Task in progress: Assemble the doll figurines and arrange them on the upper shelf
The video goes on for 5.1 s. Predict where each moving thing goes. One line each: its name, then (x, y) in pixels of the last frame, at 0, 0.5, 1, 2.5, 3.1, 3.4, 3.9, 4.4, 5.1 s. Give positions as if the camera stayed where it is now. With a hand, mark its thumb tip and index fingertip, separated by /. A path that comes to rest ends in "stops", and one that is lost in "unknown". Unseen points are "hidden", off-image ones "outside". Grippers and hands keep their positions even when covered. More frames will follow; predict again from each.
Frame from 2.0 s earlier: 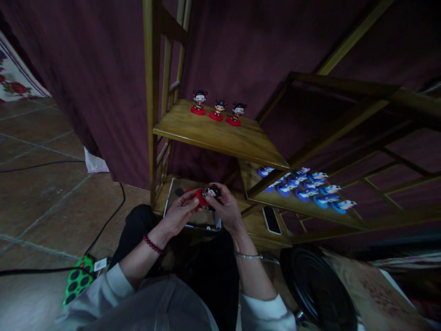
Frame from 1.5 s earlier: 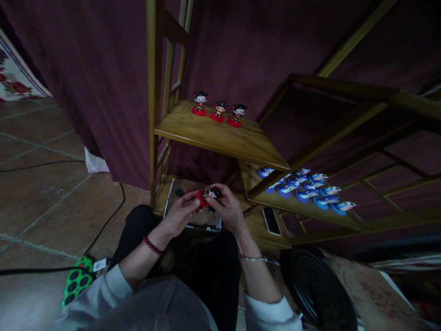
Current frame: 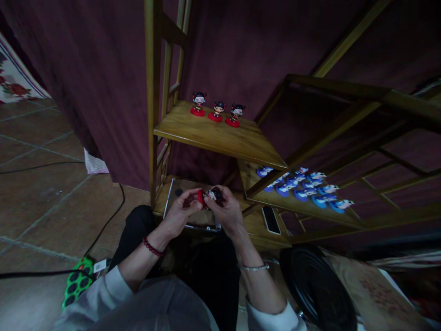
black-haired doll figurine with red base: (210, 196) (210, 197) (210, 198) (211, 188) (217, 187) (219, 186) (223, 185) (228, 183) (245, 165)
left hand: (203, 204)/(202, 191) (203, 206)/(201, 190) (202, 205)/(202, 194) (215, 197)/(214, 187) (220, 198)/(218, 184) (222, 199)/(220, 182) (223, 198)/(224, 179) (224, 196)/(226, 176) (239, 183)/(241, 165)
right hand: (206, 197)/(211, 191) (206, 198)/(210, 192) (205, 201)/(208, 193) (213, 193)/(216, 176) (217, 199)/(220, 178) (219, 199)/(223, 179) (222, 199)/(226, 177) (228, 200)/(232, 175) (245, 187)/(251, 157)

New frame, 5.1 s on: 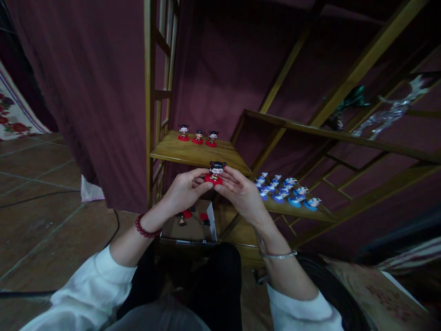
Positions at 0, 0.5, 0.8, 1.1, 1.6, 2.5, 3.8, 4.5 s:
black-haired doll figurine with red base: (216, 173) (221, 160) (225, 152) (225, 149) (224, 149) (227, 146) (228, 145) (228, 142)
left hand: (213, 185)/(214, 173) (219, 172)/(221, 162) (222, 163)/(224, 156) (222, 158)/(223, 155) (221, 158)/(220, 155) (223, 153)/(221, 150) (228, 158)/(223, 161) (226, 157)/(226, 159)
right hand: (216, 187)/(219, 167) (221, 174)/(225, 155) (224, 165)/(230, 147) (222, 159)/(229, 143) (222, 159)/(231, 138) (227, 154)/(233, 138) (229, 157)/(224, 157) (229, 155)/(224, 158)

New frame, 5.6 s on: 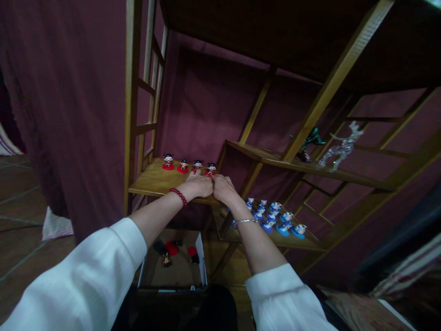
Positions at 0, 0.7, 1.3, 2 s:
left hand: (209, 186)/(209, 189) (210, 186)/(209, 187) (209, 185)/(207, 189) (210, 202)/(213, 198)

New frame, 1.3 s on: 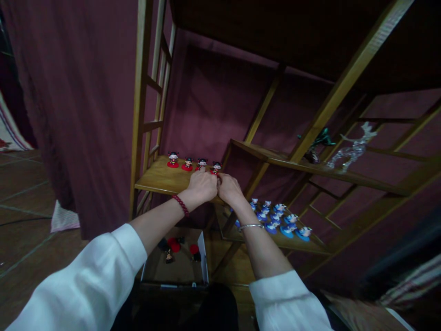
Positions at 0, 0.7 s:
left hand: (214, 184)/(212, 187) (215, 200)/(217, 197)
right hand: (219, 179)/(215, 181) (221, 189)/(213, 184)

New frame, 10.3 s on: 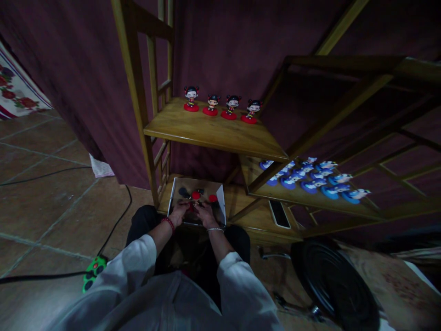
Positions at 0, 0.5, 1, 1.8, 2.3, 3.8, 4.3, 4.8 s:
peach-faced doll figurine with red base: (192, 205) (193, 203) (196, 198) (197, 193) (199, 189) stops
left hand: (189, 200)/(191, 199) (193, 203)/(190, 202) (189, 199)/(189, 197) (189, 194)/(190, 189) (191, 193)/(192, 184) (194, 190)/(195, 185) stops

